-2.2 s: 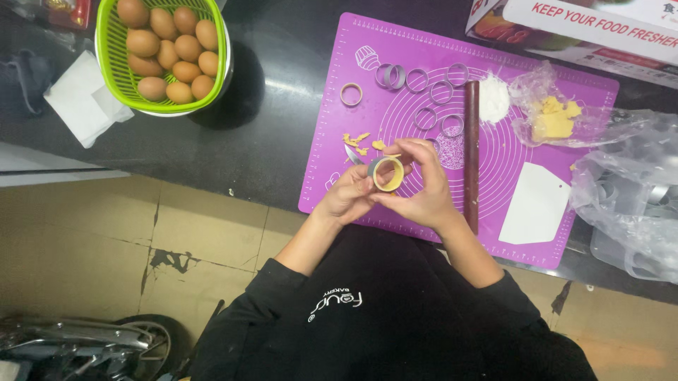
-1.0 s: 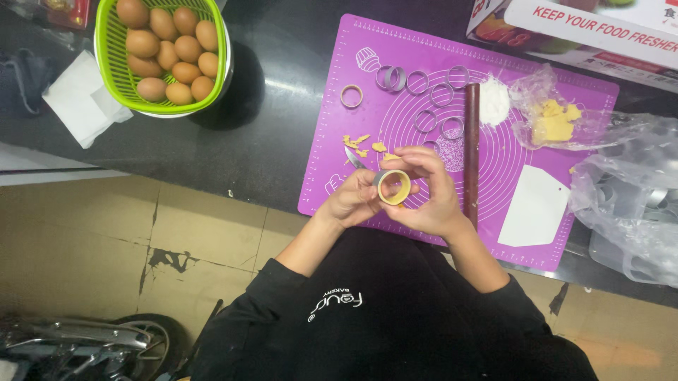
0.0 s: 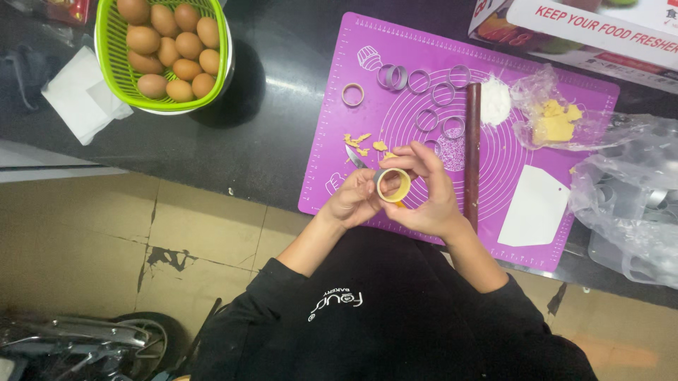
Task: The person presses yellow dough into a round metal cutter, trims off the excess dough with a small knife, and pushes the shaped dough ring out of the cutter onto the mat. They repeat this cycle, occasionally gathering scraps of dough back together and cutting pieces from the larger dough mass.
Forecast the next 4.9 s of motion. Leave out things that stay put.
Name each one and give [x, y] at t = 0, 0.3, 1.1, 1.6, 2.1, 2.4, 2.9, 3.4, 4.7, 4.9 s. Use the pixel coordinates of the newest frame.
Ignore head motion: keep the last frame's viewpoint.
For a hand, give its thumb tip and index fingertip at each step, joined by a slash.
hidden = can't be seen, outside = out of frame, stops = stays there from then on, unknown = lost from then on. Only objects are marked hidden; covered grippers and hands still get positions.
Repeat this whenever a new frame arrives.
dough-lined metal ring cutter: [393, 184] [394, 184] [349, 156] [328, 146] [340, 148] [344, 148] [343, 150] [343, 146] stops
small knife with yellow handle: [358, 161] [358, 161] [377, 184] [397, 181] [393, 178] stops
left hand: [370, 186]/[397, 180] [370, 185]/[393, 181] [333, 156]/[343, 143] [333, 165]/[320, 133] [347, 169]/[333, 137] [345, 166]/[335, 130] [335, 153]/[340, 132] [344, 164]/[341, 130] [331, 148]/[340, 128] [337, 156]/[340, 126]
right hand: [381, 200]/[412, 140] [382, 201]/[409, 141] [390, 183]/[396, 169] [396, 192]/[395, 173] [405, 196]/[399, 178] stops

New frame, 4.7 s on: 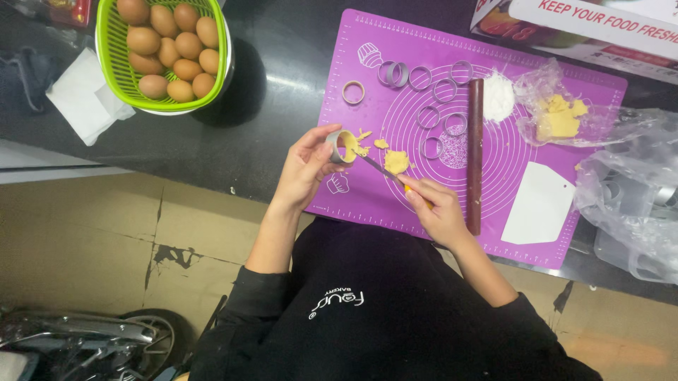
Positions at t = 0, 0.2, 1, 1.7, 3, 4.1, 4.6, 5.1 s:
dough-lined metal ring cutter: [341, 147] [340, 143] [335, 146] [354, 148] [356, 150] [352, 164] [369, 161] [386, 170]
small knife with yellow handle: [394, 178] [394, 178] [421, 187] [402, 187] [407, 181] [416, 180] [408, 169] [414, 177]
left hand: [333, 147]/[342, 126] [338, 155]/[342, 125] [324, 146]/[337, 136] [359, 170]/[347, 135] [348, 158]/[353, 131] [335, 152]/[359, 142] [348, 154]/[374, 152] [364, 175]/[389, 169]
right hand: [408, 194]/[401, 176] [408, 194]/[401, 176] [435, 198]/[426, 205] [416, 202]/[411, 185] [423, 198]/[416, 181] [432, 195]/[427, 180] [403, 181]/[417, 154] [374, 187]/[402, 138]

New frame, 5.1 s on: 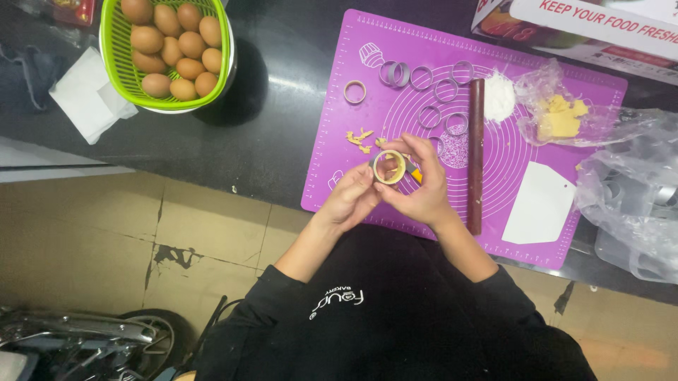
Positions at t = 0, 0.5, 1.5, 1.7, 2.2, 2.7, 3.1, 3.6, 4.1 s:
dough-lined metal ring cutter: [389, 167] [396, 170] [394, 176] stops
left hand: [367, 172]/[392, 167] [378, 185]/[399, 174] [370, 175]/[393, 170] [370, 177]/[392, 178] [369, 177]/[389, 177] [366, 174]/[390, 176] [369, 179]/[383, 184] [370, 178]/[389, 179] [369, 179]/[388, 181]

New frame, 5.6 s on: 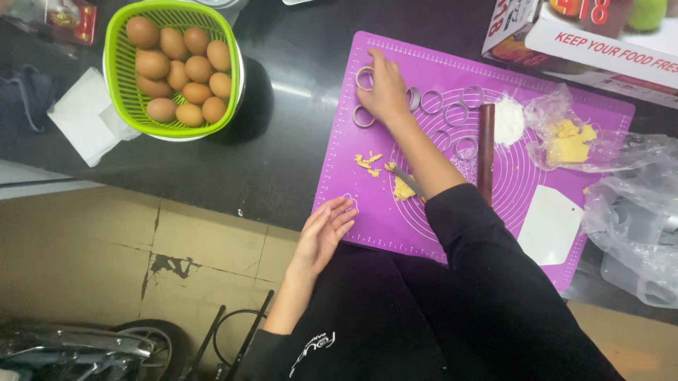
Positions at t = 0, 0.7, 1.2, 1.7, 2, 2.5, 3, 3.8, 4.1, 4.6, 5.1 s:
metal ring cutter: [411, 99] [403, 158] [374, 213] [374, 213] [374, 213] [374, 213] [374, 213] hidden hidden hidden [387, 198]
small knife with yellow handle: [412, 184] [412, 184] [415, 191] [425, 200] [460, 221] [466, 229] [473, 246] stops
yellow dough scraps: [369, 163] [373, 165] [373, 170] hidden hidden hidden [384, 185] [409, 194] [410, 202] [411, 197] [426, 200]
left hand: [327, 209]/[341, 199] [375, 194]/[369, 148] [375, 174]/[378, 159] [386, 184]/[376, 181] [379, 177]/[380, 164] [364, 205]/[365, 181] [389, 164]/[395, 160] [405, 178]/[416, 180] [408, 191]/[416, 193] [401, 196]/[402, 180] [392, 207]/[388, 182]
right hand: [352, 83]/[364, 36] [395, 174]/[403, 147] [419, 207]/[428, 194] [440, 209]/[441, 198] [455, 231]/[464, 228] [453, 226]/[466, 225] [397, 193]/[404, 174] [400, 194]/[410, 181] [396, 202]/[403, 181] [404, 197]/[412, 175] [420, 194]/[417, 184]

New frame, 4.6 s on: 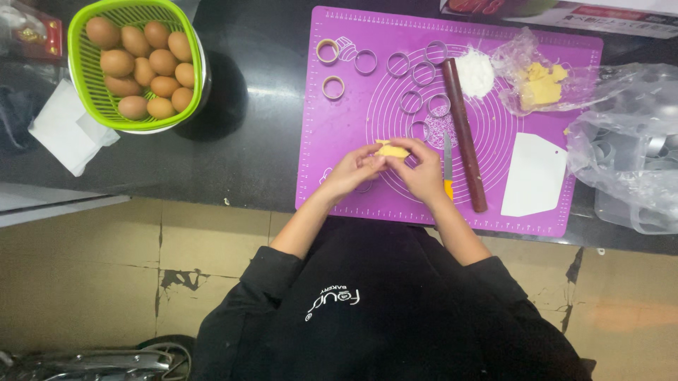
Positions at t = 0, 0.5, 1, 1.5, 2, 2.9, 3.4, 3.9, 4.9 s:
metal ring cutter: hidden [370, 161] [404, 171] [405, 168] [404, 165] [414, 162] [418, 169] [414, 174] [407, 158]
yellow dough scraps: [392, 151] [409, 154] [396, 171] [398, 165] [394, 167] [403, 164] [404, 174] [404, 172] [399, 161]
left hand: [384, 156]/[385, 143] [377, 171]/[370, 146] [405, 191]/[405, 152] [407, 188]/[405, 147] [408, 187]/[405, 148] [419, 182]/[410, 141] [420, 191]/[414, 150] [417, 196]/[414, 152] [410, 180]/[403, 143]
right hand: [388, 158]/[393, 133] [404, 153]/[400, 144] [398, 166]/[390, 158] [396, 167]/[392, 156] [397, 159]/[389, 156] [408, 155]/[417, 144] [405, 165]/[404, 154] [401, 171]/[399, 161] [413, 165]/[409, 150]

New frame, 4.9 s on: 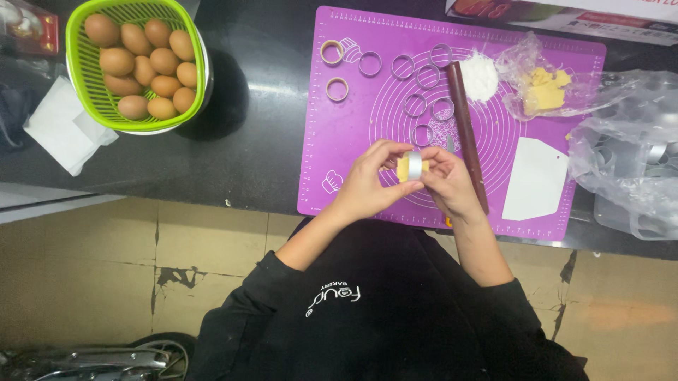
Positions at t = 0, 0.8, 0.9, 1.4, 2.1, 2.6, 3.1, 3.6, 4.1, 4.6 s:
metal ring cutter: [414, 165] [426, 178] [426, 178] [425, 183] [426, 183] [399, 159] [423, 184] [428, 191] [426, 188] [412, 165]
yellow dough scraps: [405, 167] [413, 182] [413, 182] [411, 186] [416, 186] [408, 167] [418, 186] [422, 193] [416, 189] [401, 165]
left hand: [417, 187]/[410, 150] [428, 202]/[428, 156] [425, 202]/[429, 157] [423, 206]/[425, 162] [424, 206]/[424, 166] [393, 157]/[406, 149] [426, 208]/[432, 163] [423, 216]/[428, 174] [427, 214]/[425, 169] [414, 189]/[411, 149]
right hand: [419, 171]/[415, 156] [413, 170]/[414, 159] [413, 171]/[414, 160] [413, 175]/[412, 168] [414, 173]/[413, 165] [431, 162]/[431, 150] [418, 174]/[417, 163] [415, 186]/[410, 173] [413, 179]/[408, 171] [422, 166]/[419, 158]

